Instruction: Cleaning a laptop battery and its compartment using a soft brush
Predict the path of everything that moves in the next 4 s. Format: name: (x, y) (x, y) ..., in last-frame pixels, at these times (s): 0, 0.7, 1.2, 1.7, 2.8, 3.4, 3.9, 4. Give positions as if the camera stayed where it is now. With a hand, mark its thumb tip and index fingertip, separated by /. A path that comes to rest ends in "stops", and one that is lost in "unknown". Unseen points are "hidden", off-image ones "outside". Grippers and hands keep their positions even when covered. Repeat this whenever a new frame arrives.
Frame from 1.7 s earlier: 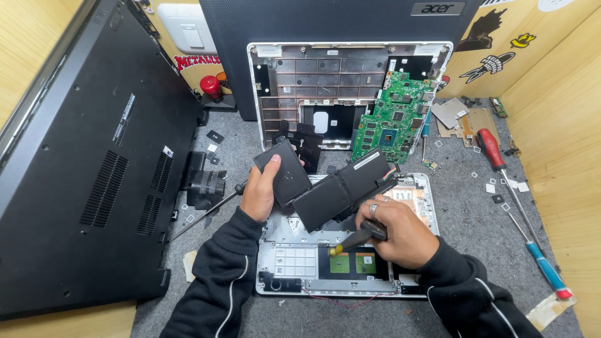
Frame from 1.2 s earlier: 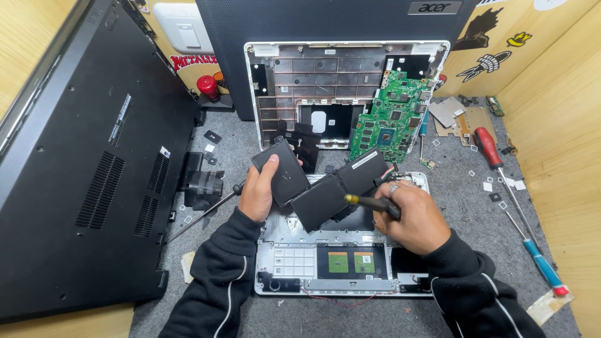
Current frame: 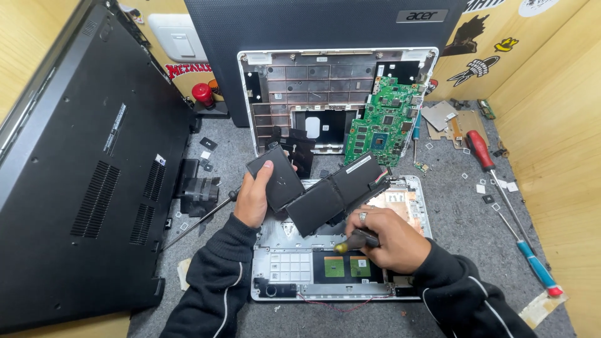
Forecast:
soft brush with black, yellow-tipped handle: (365, 240) (369, 225) (378, 212) (367, 237) (372, 218) (377, 210) (370, 217) (380, 203)
right hand: (362, 244)/(354, 240) (370, 231)/(363, 227) (380, 220)/(373, 214) (360, 241)/(352, 240) (375, 227)/(367, 217) (379, 219)/(372, 211) (361, 224)/(357, 224) (370, 212)/(369, 209)

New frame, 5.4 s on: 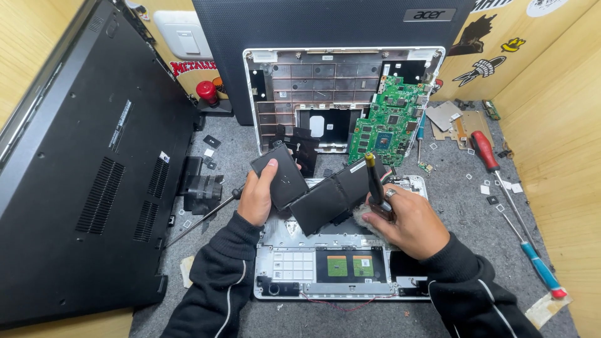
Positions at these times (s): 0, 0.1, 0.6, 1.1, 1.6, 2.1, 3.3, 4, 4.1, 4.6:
soft brush with black, yellow-tipped handle: (378, 198) (374, 201) (383, 191) (377, 194) (358, 225) (366, 219) (349, 272) (358, 273) (356, 255) (358, 273)
right hand: (367, 213)/(375, 206) (367, 215)/(372, 208) (372, 206)/(375, 200) (367, 215)/(374, 208) (341, 245)/(347, 236) (348, 228)/(351, 214) (332, 283)/(320, 276) (337, 284)/(327, 279) (334, 256)/(324, 253) (337, 290)/(330, 277)

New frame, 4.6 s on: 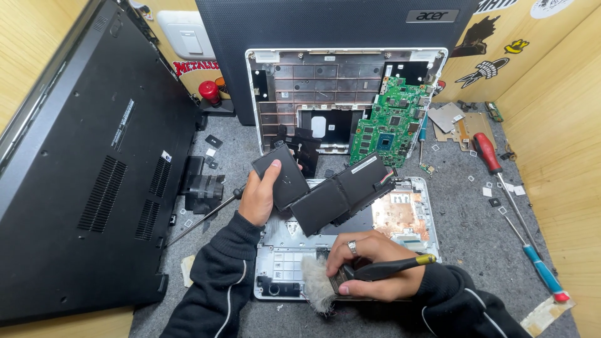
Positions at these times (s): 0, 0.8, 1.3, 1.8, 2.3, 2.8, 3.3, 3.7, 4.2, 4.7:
soft brush with black, yellow-tipped handle: (359, 273) (357, 261) (354, 272) (363, 251) (384, 243) (403, 224) (420, 214) (402, 247) (401, 238) (391, 247)
left hand: (277, 161)/(293, 157) (277, 162)/(295, 159) (277, 162)/(296, 163) (279, 162)/(294, 156) (284, 163)/(298, 158) (285, 162)/(301, 164) (284, 162)/(301, 166) (293, 159)/(300, 168) (286, 162)/(301, 163) (292, 159)/(301, 167)
right hand: (338, 290)/(330, 277) (334, 272)/(325, 254) (333, 293)/(322, 273) (341, 259)/(335, 243) (362, 231)/(357, 235) (389, 214)/(378, 217) (414, 205)/(393, 213) (389, 230)/(355, 220) (392, 225)/(371, 230) (372, 234)/(362, 234)

